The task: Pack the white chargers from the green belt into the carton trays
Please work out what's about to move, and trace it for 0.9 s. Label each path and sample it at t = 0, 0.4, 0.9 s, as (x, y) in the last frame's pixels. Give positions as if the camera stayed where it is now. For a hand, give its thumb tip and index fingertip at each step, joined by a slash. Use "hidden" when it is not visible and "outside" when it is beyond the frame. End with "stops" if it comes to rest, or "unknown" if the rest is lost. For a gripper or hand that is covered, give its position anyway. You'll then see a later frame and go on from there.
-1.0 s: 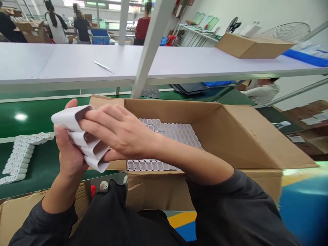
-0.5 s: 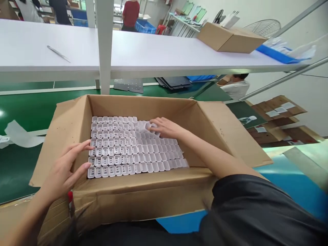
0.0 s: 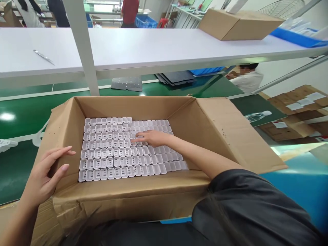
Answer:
right hand: (150, 139)/(133, 141) (149, 140)/(139, 140) (152, 142)/(142, 139)

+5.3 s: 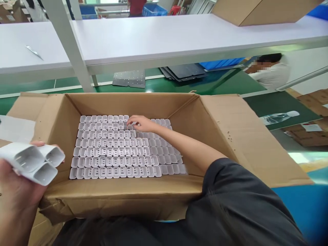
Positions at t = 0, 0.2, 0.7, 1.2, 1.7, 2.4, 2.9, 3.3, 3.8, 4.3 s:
pair of white chargers: (46, 165) (74, 155) (110, 130) (142, 126) (141, 132) (139, 133) (139, 133) hidden hidden hidden
single white charger: (22, 156) (62, 137) (86, 119) (84, 121) (90, 123) (97, 127) (99, 127) (102, 130) (132, 123) (130, 126)
left hand: (9, 151)/(42, 145) (52, 129)/(74, 132) (78, 115)/(90, 114) (76, 114)/(90, 114) (84, 118)/(93, 118) (93, 122)/(100, 123) (96, 124)/(102, 123) (99, 124)/(105, 127) (108, 134)/(103, 122) (107, 134)/(106, 122)
right hand: (134, 125)/(126, 126) (120, 122)/(116, 122) (120, 129)/(119, 131) (148, 123)/(148, 126) (145, 129)/(139, 129) (139, 123)/(134, 121) (144, 135)/(135, 132) (136, 128)/(129, 122) stops

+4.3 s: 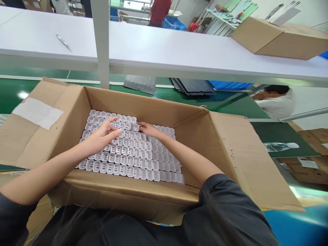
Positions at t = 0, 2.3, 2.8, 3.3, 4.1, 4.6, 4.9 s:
row of four white chargers: hidden (4, 137) (19, 139) outside (67, 102) (143, 124) (141, 125)
left hand: (121, 129)/(119, 118) (10, 145)/(8, 137) (20, 141)/(16, 137) outside/(2, 134) outside (47, 155)/(38, 135) (46, 150)/(37, 131)

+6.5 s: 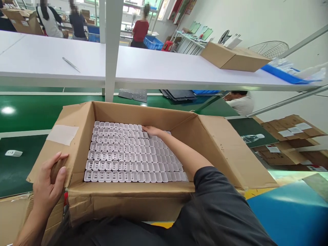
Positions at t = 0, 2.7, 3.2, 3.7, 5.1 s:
row of four white chargers: hidden outside outside hidden (178, 147)
left hand: (65, 167)/(59, 150) outside outside (95, 188)/(104, 169) (102, 187)/(104, 170)

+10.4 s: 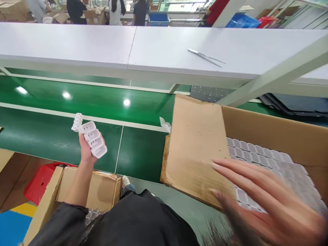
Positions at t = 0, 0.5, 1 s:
right hand: (214, 189)/(214, 168) outside/(258, 203) unknown

